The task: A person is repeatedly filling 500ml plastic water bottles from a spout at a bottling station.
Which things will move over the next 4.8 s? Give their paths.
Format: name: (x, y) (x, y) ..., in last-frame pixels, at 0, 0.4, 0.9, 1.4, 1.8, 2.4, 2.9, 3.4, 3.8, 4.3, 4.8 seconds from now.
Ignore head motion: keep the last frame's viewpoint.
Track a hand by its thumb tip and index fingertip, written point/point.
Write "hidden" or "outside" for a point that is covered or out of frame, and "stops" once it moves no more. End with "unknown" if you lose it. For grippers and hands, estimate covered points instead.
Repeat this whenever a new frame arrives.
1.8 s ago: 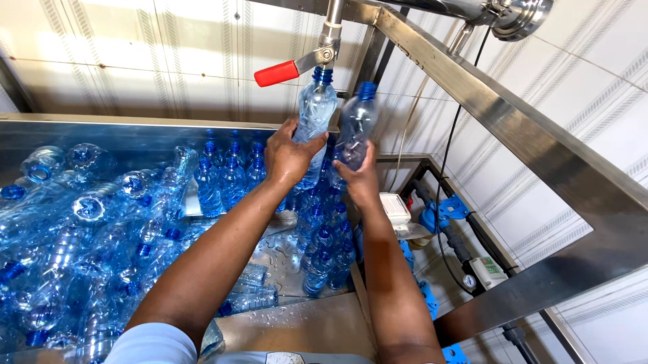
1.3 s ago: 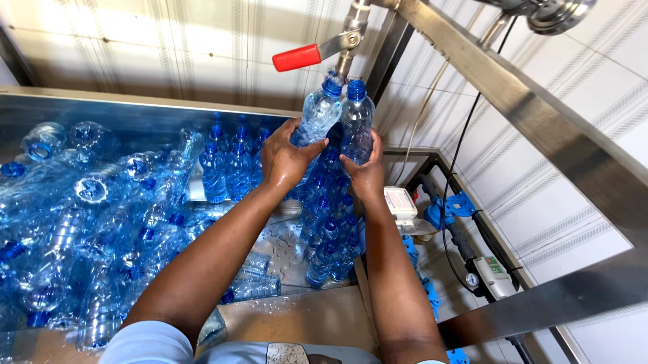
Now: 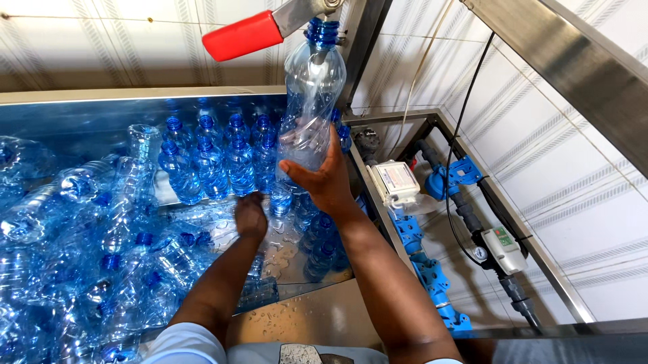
clear blue plastic bottle: (310, 106) (310, 113) (319, 126) (322, 69) (313, 103) (311, 121) (313, 118) (316, 113) (313, 112) (272, 182) (286, 199)
clear blue plastic bottle: (205, 216) (201, 218) (239, 203) (299, 272) (346, 218) (354, 150) (364, 140) (369, 133) (361, 116) (322, 130) (314, 117)
left hand: (259, 203)/(262, 197) (245, 209)/(244, 199) (261, 186)/(241, 160) (304, 156)/(290, 106) (337, 116)/(288, 81) (337, 119)/(306, 93) (335, 116)/(300, 88) (338, 112)/(305, 86) (331, 100)/(309, 85) (285, 185)/(258, 175) (298, 212)/(283, 200)
right hand: (271, 166)/(321, 120) (280, 163)/(316, 115) (288, 159)/(317, 110) (332, 121)/(312, 110) (346, 148)/(322, 140) (333, 134)/(360, 93) (326, 144)/(354, 97) (323, 140)/(349, 93) (330, 131)/(360, 91) (288, 139)/(319, 94) (295, 147)/(315, 102)

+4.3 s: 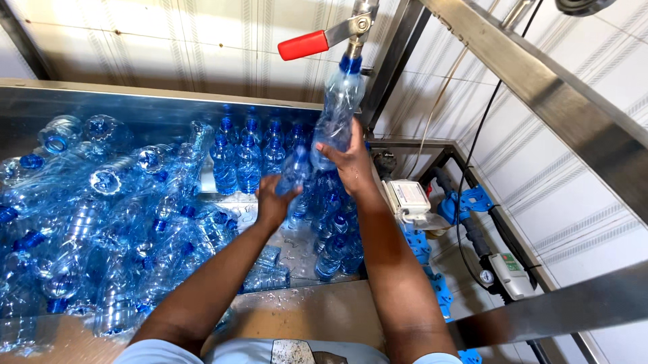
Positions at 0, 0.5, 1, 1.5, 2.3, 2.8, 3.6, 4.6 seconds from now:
clear blue plastic bottle: (295, 174) (303, 201) (308, 212) stops
clear blue plastic bottle: (337, 113) (336, 111) (340, 107) (343, 109) (348, 99) (348, 93) (339, 103) (336, 104)
clear blue plastic bottle: hidden hidden hidden hidden (292, 122) (365, 128) (368, 107) (368, 107)
left hand: (304, 188)/(282, 179) (313, 221)/(300, 209) (251, 169)/(258, 166) (201, 173)/(188, 150) (307, 178)/(327, 183) (347, 134)/(350, 108) (357, 113)/(334, 98) (351, 102)/(336, 89)
right hand: (312, 141)/(341, 110) (316, 149)/(337, 115) (317, 143)/(340, 112) (317, 137)/(347, 114) (329, 140)/(347, 109) (363, 149)/(353, 124) (349, 140)/(385, 103) (347, 141)/(381, 106)

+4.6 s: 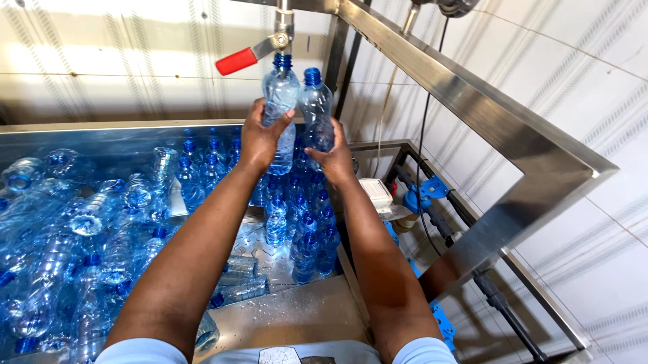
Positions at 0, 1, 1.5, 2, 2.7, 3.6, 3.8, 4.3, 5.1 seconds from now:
clear blue plastic bottle: (279, 114) (283, 227) (290, 243) (290, 243) hidden hidden hidden hidden hidden
clear blue plastic bottle: (316, 116) (290, 124) (293, 121) (308, 121) (295, 119) (285, 118) stops
clear blue plastic bottle: (162, 180) (162, 180) (162, 180) (176, 168) (150, 103) (310, 144) (315, 143) (317, 133) (314, 130)
left hand: (295, 112)/(281, 103) (292, 252)/(278, 238) (278, 244)/(274, 227) (175, 158)/(158, 149) (204, 152)/(190, 131) (297, 123)/(270, 100) (309, 125)/(287, 107) (307, 124)/(290, 110) (305, 120)/(287, 108)
right hand: (301, 148)/(327, 114) (266, 159)/(292, 129) (263, 154)/(298, 129) (275, 149)/(313, 128) (266, 143)/(305, 125) (321, 153)/(307, 148) (317, 147)/(307, 137) (297, 149)/(311, 130) (300, 151)/(322, 123)

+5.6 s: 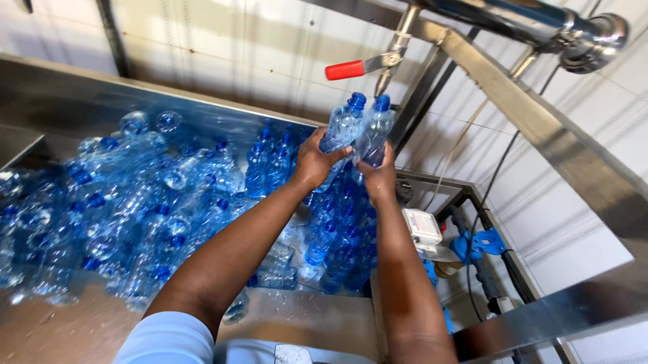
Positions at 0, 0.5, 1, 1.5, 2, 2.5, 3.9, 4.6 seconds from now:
clear blue plastic bottle: (341, 133) (319, 224) (323, 260) hidden hidden hidden hidden hidden
clear blue plastic bottle: (374, 136) (364, 123) (366, 132) (364, 122) (363, 121) (367, 115) (356, 125) (361, 124)
clear blue plastic bottle: hidden (228, 169) (228, 169) (227, 168) (244, 159) (332, 125) (382, 141) (390, 140)
left hand: (356, 146)/(333, 128) (320, 242)/(308, 227) (327, 278)/(316, 257) (261, 186)/(245, 178) (261, 183)/(238, 179) (327, 180)/(314, 140) (385, 139)/(371, 136) (382, 136)/(368, 131)
right hand: (353, 156)/(381, 136) (341, 135)/(375, 120) (337, 151)/(368, 133) (339, 148)/(376, 138) (339, 150)/(377, 142) (362, 157)/(376, 129) (366, 155)/(388, 145) (374, 155)/(394, 147)

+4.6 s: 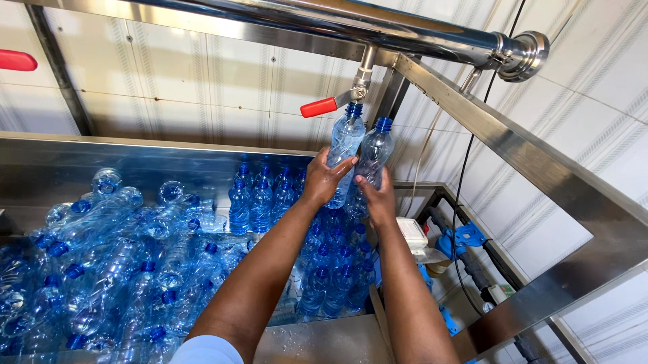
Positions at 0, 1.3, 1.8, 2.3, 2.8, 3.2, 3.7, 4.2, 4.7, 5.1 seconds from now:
clear blue plastic bottle: (343, 155) (218, 166) (228, 183) (221, 198) stops
clear blue plastic bottle: (370, 164) (343, 153) (339, 150) (340, 148) (348, 159) (338, 164) (332, 161) (343, 157) stops
clear blue plastic bottle: hidden hidden hidden (193, 224) (189, 205) (269, 174) (358, 172) (368, 182) (371, 172) (370, 171)
left hand: (358, 157)/(344, 154) (237, 177)/(215, 170) (242, 192)/(228, 182) (226, 220)/(223, 220) (216, 207)/(216, 187) (265, 230)/(285, 219) (328, 222)/(355, 218) (363, 170)/(339, 152) stops
right hand: (353, 175)/(369, 165) (329, 163)/(358, 154) (336, 166)/(362, 155) (331, 166)/(356, 155) (328, 171)/(364, 157) (329, 194)/(349, 164) (359, 204)/(342, 192) (374, 191)/(355, 184) (342, 207)/(360, 181) (338, 204)/(363, 183)

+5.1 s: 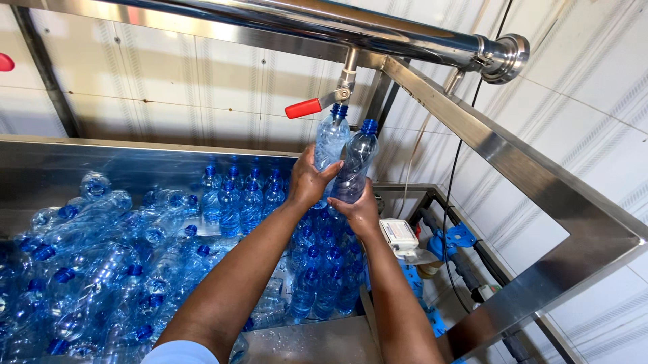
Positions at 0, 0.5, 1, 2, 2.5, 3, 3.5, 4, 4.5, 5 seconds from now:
clear blue plastic bottle: (329, 152) (325, 153) (296, 178) (286, 238) (287, 236) hidden hidden hidden hidden hidden
clear blue plastic bottle: (354, 165) (349, 168) (337, 160) (337, 162) (336, 160) (331, 156) (329, 153) (333, 148) (329, 149) (320, 149)
clear blue plastic bottle: (230, 338) (230, 338) (230, 338) (230, 338) (230, 338) (230, 338) (230, 338) (230, 338) (233, 353) (270, 271)
left hand: (344, 164)/(325, 149) (343, 156)/(327, 148) (303, 195)/(285, 183) (296, 252)/(281, 240) (294, 241)/(285, 252) (305, 169)/(306, 163) (325, 167)/(329, 159) (315, 139)/(324, 152) (339, 152)/(329, 158) (332, 150)/(315, 149)
right hand: (324, 197)/(348, 177) (327, 196)/(360, 168) (316, 190)/(349, 162) (306, 209)/(330, 179) (309, 200)/(328, 181) (304, 197)/(322, 174) (301, 197)/(324, 168) (303, 196)/(330, 170) (253, 255)/(264, 231) (256, 282)/(267, 280)

